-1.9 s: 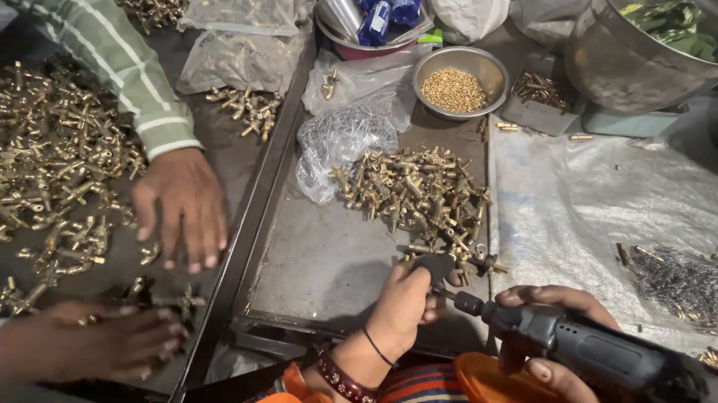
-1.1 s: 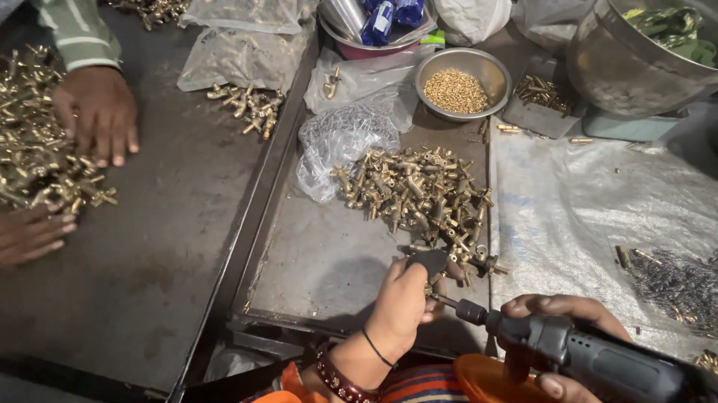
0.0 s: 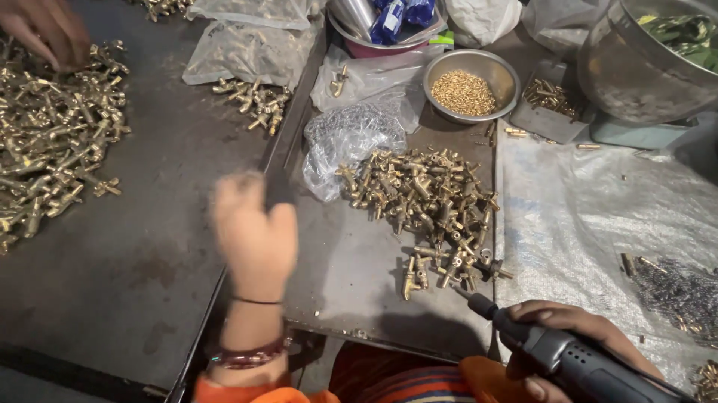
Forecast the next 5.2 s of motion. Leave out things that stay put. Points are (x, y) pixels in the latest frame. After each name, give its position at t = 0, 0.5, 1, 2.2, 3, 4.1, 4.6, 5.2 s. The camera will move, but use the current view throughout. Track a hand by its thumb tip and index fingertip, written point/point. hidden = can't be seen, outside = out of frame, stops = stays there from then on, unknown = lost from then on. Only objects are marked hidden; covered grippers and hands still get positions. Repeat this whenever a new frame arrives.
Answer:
black electric screwdriver: (578, 360) (556, 362) (564, 340) (572, 350) (568, 351) (563, 357) (561, 356) (580, 352)
brass valve fitting: (411, 276) (411, 268) (435, 284) (437, 288) (237, 166) (253, 171) stops
brass valve fitting: hidden hidden hidden hidden hidden (370, 272) (369, 248) (436, 280)
left hand: (281, 202)/(274, 183) (405, 286)/(410, 262) (439, 262)/(449, 281) (436, 263)/(457, 267) (254, 182)/(244, 155) (351, 244)/(346, 232) (358, 248)/(372, 230) (438, 256)/(449, 278)
right hand: (526, 370)/(536, 321) (506, 372)/(512, 323) (521, 357)/(537, 302) (528, 362)/(538, 307) (519, 367)/(526, 312) (513, 370)/(519, 323) (512, 370)/(516, 320) (532, 374)/(543, 314)

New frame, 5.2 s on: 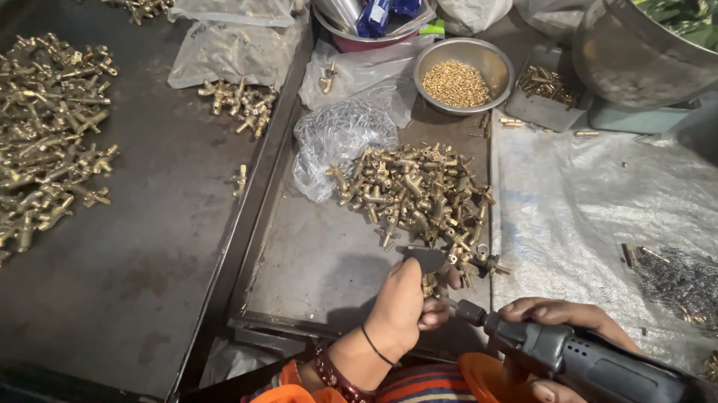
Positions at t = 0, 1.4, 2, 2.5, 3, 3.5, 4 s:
black electric screwdriver: (578, 356) (531, 385) (531, 386) (584, 380) (589, 372) (573, 368) (550, 361)
brass valve fitting: (431, 284) (444, 307) (438, 308) (430, 298) (432, 302) (427, 308) (103, 157)
left hand: (433, 260)/(445, 282) (449, 282)/(466, 299) (451, 276)/(468, 301) (445, 259)/(465, 289) (436, 276)/(460, 280) (439, 279)/(460, 287) (376, 244)/(382, 217)
right hand: (530, 379)/(540, 317) outside/(501, 389) outside/(526, 399) (617, 370)/(558, 359) (579, 368)/(561, 340) (523, 382)/(537, 334) (519, 367)/(527, 319)

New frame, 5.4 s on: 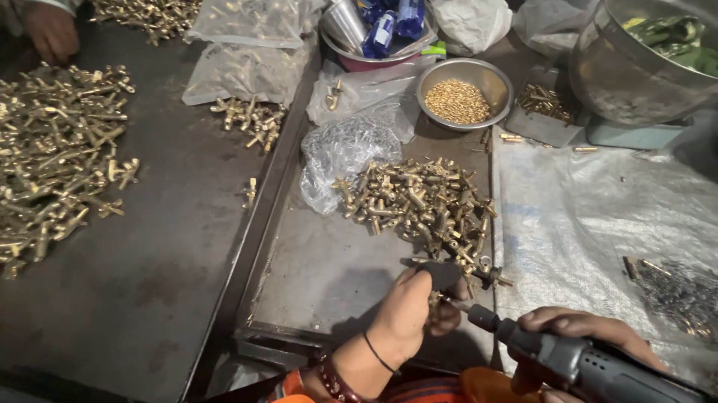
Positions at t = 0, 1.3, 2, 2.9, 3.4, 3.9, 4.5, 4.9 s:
black electric screwdriver: (589, 364) (596, 350) (568, 354) (590, 354) (586, 352) (591, 341) (586, 332) (582, 347)
brass valve fitting: (435, 299) (431, 312) (123, 173) stops
brass valve fitting: hidden (421, 259) (431, 260) (429, 297) (427, 297) (432, 300) (264, 198) (141, 183)
left hand: (445, 272)/(456, 293) (441, 286)/(472, 287) (421, 278)/(434, 249) (438, 270)/(442, 289) (434, 258)/(454, 289) (430, 279)/(455, 274) (278, 212)/(303, 189) (406, 312)/(406, 283)
right hand: (545, 385)/(561, 327) (576, 376)/(564, 312) (527, 368)/(528, 315) (541, 369)/(555, 315) (546, 373)/(554, 315) (566, 362)/(557, 302) (557, 353)/(556, 302) (543, 355)/(545, 311)

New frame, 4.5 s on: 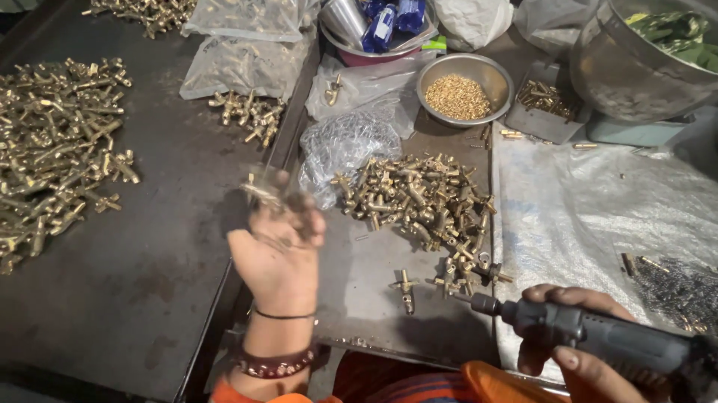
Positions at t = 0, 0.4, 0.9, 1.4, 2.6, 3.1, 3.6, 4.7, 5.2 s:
black electric screwdriver: (589, 334) (584, 348) (581, 349) (581, 358) (534, 389) (588, 381) (598, 361) (531, 389) hidden
brass valve fitting: (265, 196) (141, 181) stops
brass valve fitting: (406, 290) (417, 286) (428, 295) (431, 301) (430, 319) (422, 310) (426, 313) (430, 319) (431, 322)
left hand: (279, 210)/(304, 187) (407, 312)/(407, 282) (426, 268)/(443, 286) (433, 267)/(450, 291) (448, 291)/(457, 314) (440, 278)/(457, 302) (440, 277)/(456, 300) (447, 283)/(469, 309) (447, 287)/(466, 310)
right hand: (559, 355)/(559, 302) (545, 356)/(548, 311) (541, 367)/(549, 311) (544, 371)/(550, 317) outside (615, 376)/(558, 356) (568, 381)/(571, 320) (692, 386)/(676, 383) unknown

